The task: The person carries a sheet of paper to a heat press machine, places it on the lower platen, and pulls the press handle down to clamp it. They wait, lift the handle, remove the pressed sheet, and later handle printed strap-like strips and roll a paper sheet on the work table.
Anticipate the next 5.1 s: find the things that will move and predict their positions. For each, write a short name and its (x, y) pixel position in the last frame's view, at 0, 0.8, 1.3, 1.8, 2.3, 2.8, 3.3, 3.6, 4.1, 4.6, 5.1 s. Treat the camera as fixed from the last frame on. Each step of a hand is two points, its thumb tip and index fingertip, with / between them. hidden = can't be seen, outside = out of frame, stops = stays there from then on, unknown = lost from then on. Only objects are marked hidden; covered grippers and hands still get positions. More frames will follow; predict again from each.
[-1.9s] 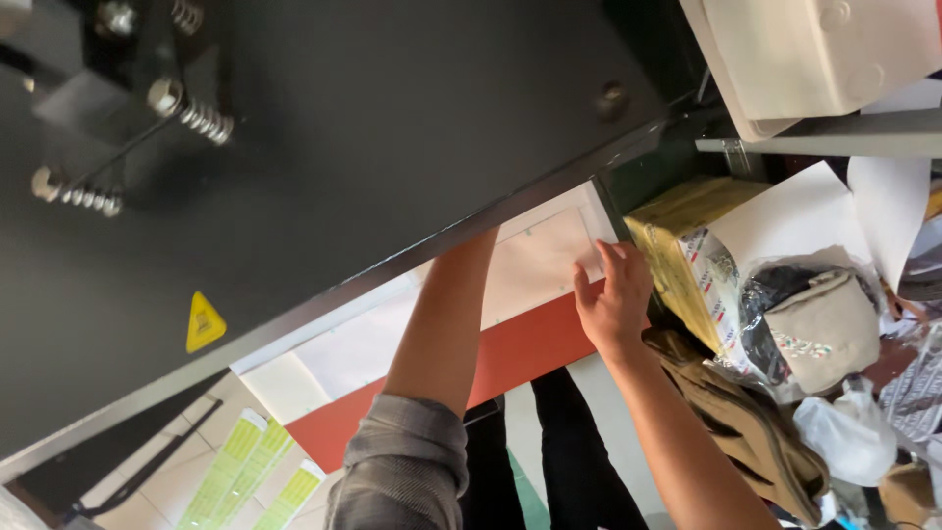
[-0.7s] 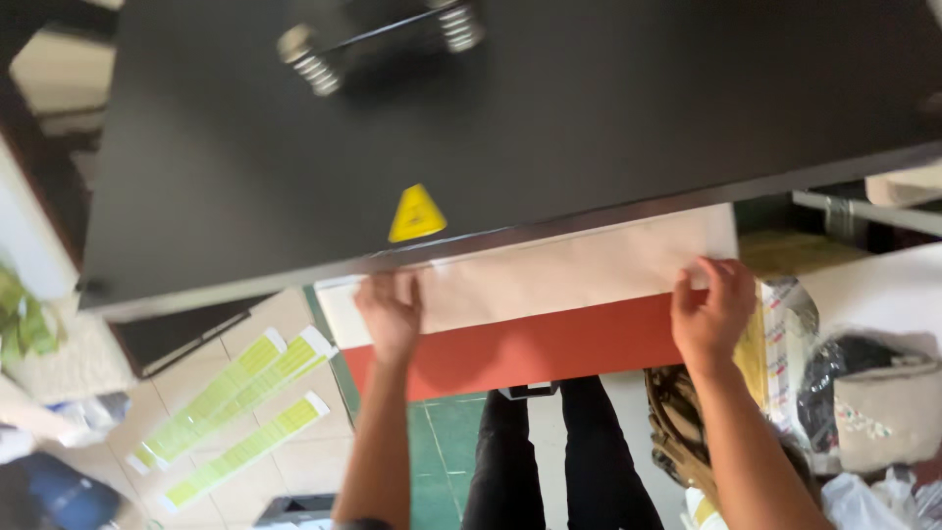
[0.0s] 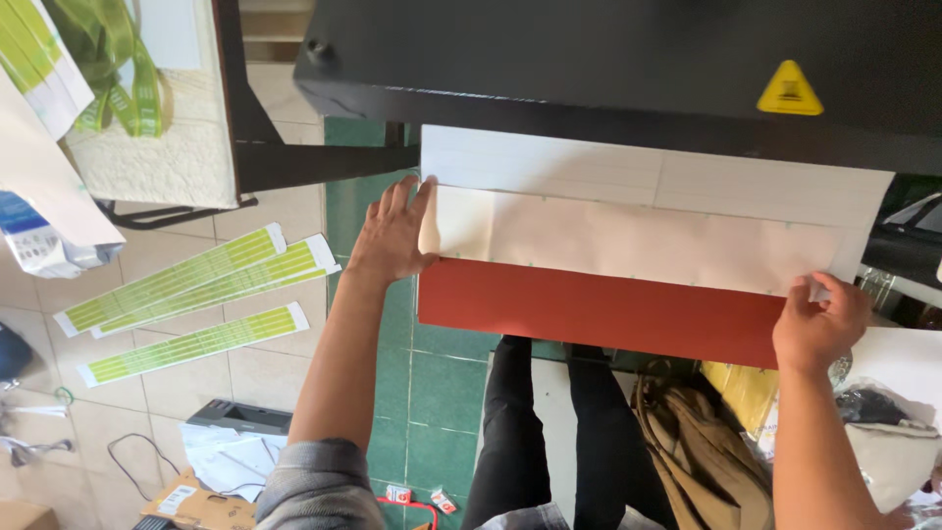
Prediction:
long pale paper sheet: (626, 243) (632, 241) (643, 241) (656, 244) (718, 248) (705, 247) (690, 235) (674, 238) (644, 237) (617, 241) (584, 246)
left hand: (432, 261)/(427, 176) (435, 267)/(428, 181) (442, 263)/(431, 180) (591, 303)/(601, 266) (770, 303)/(788, 272) (768, 302)/(777, 272) (786, 302)/(798, 274) (781, 301)/(792, 278) (777, 297)/(785, 285) (469, 286)/(469, 269) (415, 218)/(415, 213)
right hand: (803, 294)/(811, 289) (806, 294)/(806, 284) (797, 292)/(805, 285) (801, 298)/(806, 280) (846, 312)/(867, 291) (822, 284)/(809, 269) (814, 312)/(821, 310) (783, 293)/(784, 293) (807, 265)/(795, 252) (767, 268)/(780, 261) (766, 269)/(780, 263)

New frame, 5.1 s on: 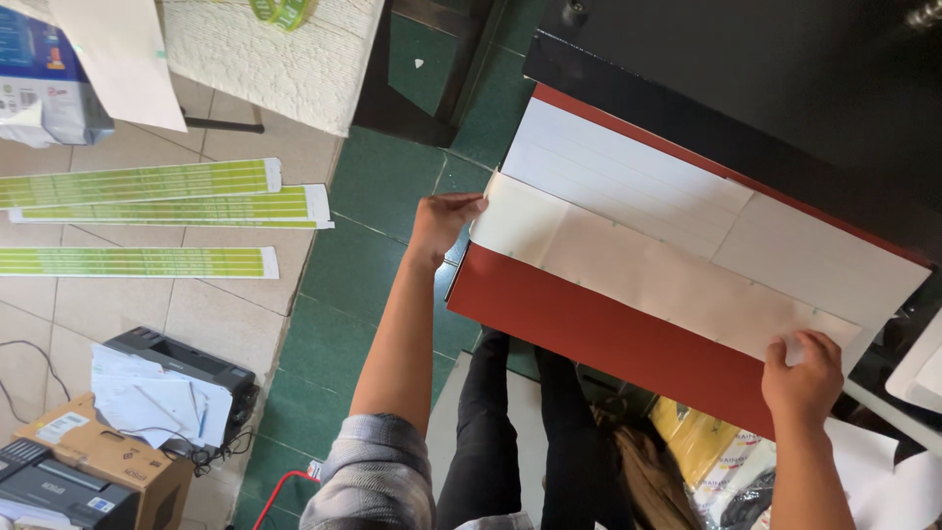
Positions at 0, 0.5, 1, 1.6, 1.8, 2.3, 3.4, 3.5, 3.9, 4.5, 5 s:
long pale paper sheet: (658, 280) (661, 285) (675, 295) (719, 286) (719, 286) hidden hidden hidden hidden hidden hidden
red sliding lower platen: (624, 346) (624, 346) (624, 346) (618, 352) (635, 331) (691, 264) (762, 265) stops
black upper heat platen: (839, 74) (839, 74) (839, 74) (839, 74) (839, 74) (839, 74) (839, 74) (839, 74) (839, 74) (839, 74) (922, 95)
left hand: (484, 204)/(481, 198) (474, 208)/(473, 204) (426, 342)/(427, 359) (575, 380)/(582, 373) (591, 356)/(597, 354) (642, 279)/(646, 281) (667, 215)/(661, 187) (662, 218)/(653, 186) (665, 317)/(682, 299) unknown
right hand: (779, 343)/(792, 341) (772, 348)/(786, 346) (781, 358)/(793, 355) (609, 387)/(602, 389) (615, 372)/(613, 371) (672, 292)/(667, 293) (794, 272)/(830, 244) (796, 269)/(832, 241) (769, 339)/(823, 315) unknown

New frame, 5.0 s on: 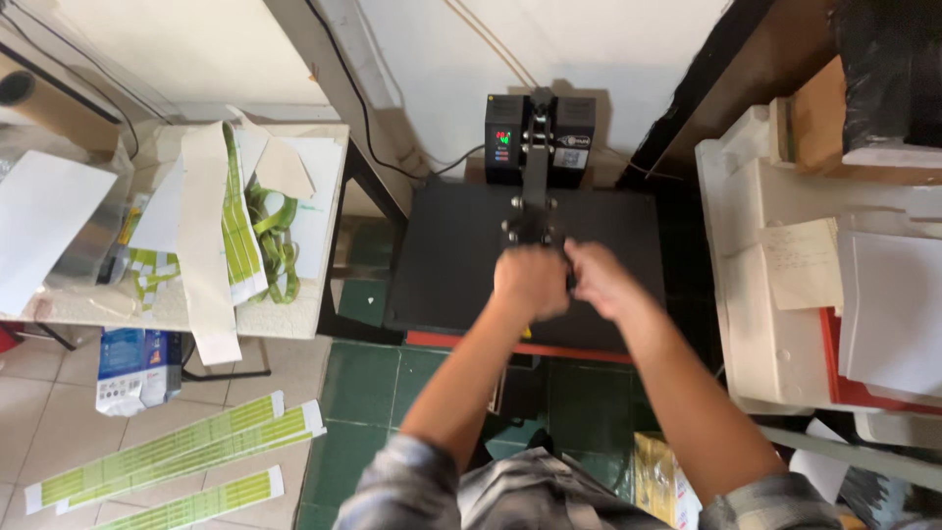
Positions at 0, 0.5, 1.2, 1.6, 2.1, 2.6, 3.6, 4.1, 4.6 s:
black press lever handle: (552, 277) (539, 333) (539, 342) (542, 339) (546, 331) (537, 329) (507, 288) stops
left hand: (555, 294)/(549, 288) (539, 346)/(535, 350) (540, 353)/(536, 356) (546, 348)/(540, 352) (545, 336)/(541, 340) (513, 392)/(501, 345) (227, 510)/(226, 483) (225, 479)/(222, 465) (234, 313)/(231, 299)
right hand: (572, 238)/(570, 258) (547, 257)/(541, 275) (550, 275)/(546, 287) (551, 274)/(548, 285) (551, 263)/(547, 276) (545, 342)/(561, 323) (286, 471)/(293, 447) (283, 423)/(289, 404) (272, 300)/(282, 286)

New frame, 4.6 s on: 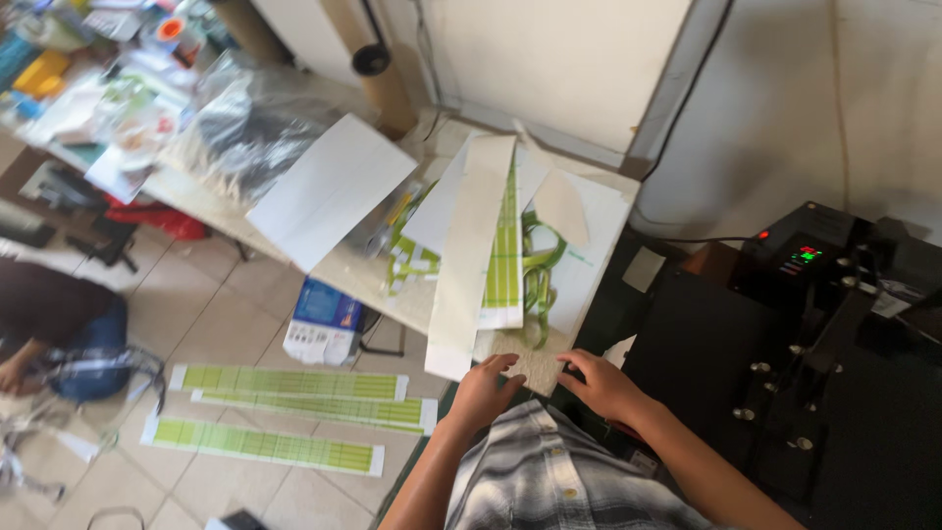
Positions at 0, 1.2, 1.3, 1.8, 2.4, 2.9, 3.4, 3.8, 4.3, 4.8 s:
left hand: (522, 380)/(516, 360) (548, 415)/(567, 405) (551, 421)/(570, 412) (598, 521)/(615, 501) outside outside outside outside outside outside
right hand: (558, 379)/(559, 359) (562, 490)/(588, 498) (573, 502)/(601, 509) outside outside outside outside outside outside outside

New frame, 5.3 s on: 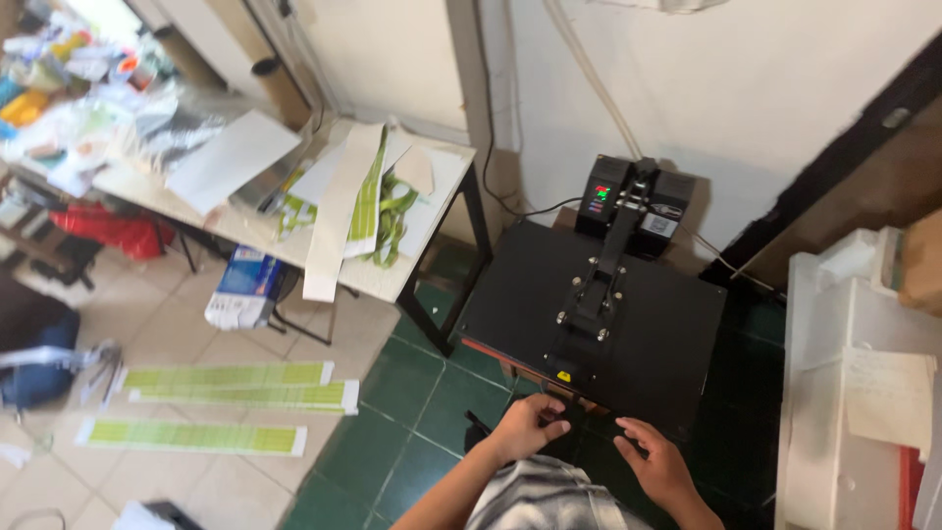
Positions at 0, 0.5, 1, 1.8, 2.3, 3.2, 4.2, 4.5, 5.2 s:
left hand: (566, 426)/(560, 409) (558, 432)/(551, 417) (553, 427)/(548, 413) (427, 420)/(423, 410) (351, 439)/(351, 429) (335, 445)/(335, 441) (359, 289)/(358, 289) (385, 280)/(387, 278) (389, 322)/(391, 322)
right hand: (617, 440)/(619, 421) (625, 438)/(627, 420) (605, 442)/(608, 425) (507, 429)/(508, 410) (426, 436)/(429, 417) (385, 402)/(388, 381) (403, 274)/(408, 263) (421, 288)/(431, 278) (423, 359)/(441, 356)

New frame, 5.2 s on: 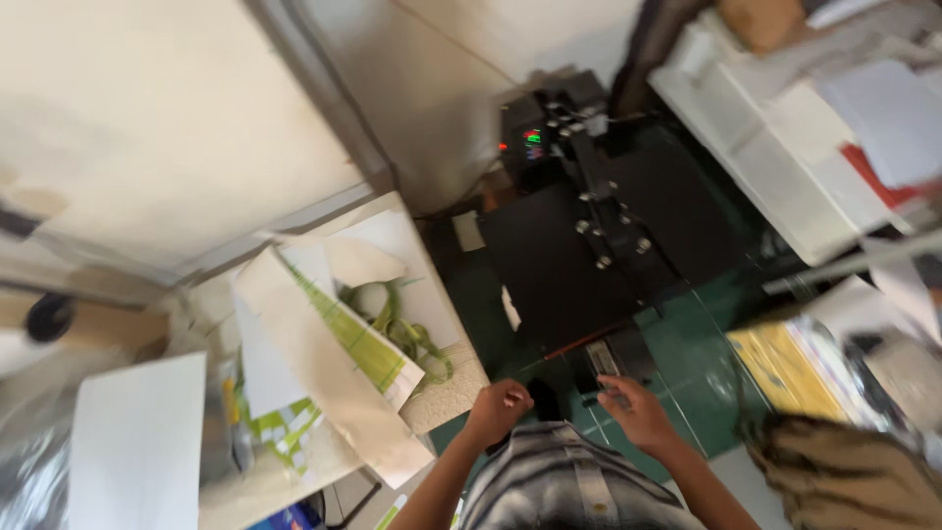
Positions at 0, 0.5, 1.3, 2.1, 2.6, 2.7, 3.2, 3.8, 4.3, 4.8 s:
paper strip with gray lanyard print: hidden hidden (927, 288) (927, 288) (927, 288) (927, 288) (937, 313) outside outside (818, 338)
left hand: (528, 402)/(525, 399) (563, 437)/(560, 429) (732, 474)/(726, 460) (830, 399)/(824, 384) (871, 344)/(859, 334) (873, 342)/(862, 332) (895, 341)/(883, 335) (896, 326)/(892, 324) (941, 258)/(923, 244) (772, 410)/(744, 397)
right hand: (601, 396)/(600, 378) (630, 492)/(633, 470) outside/(782, 515) (841, 449)/(832, 432) (879, 329)/(889, 325) (893, 327)/(939, 316) (920, 338)/(923, 337) (914, 368)/(921, 347) outside/(941, 304) (906, 228)/(869, 218)

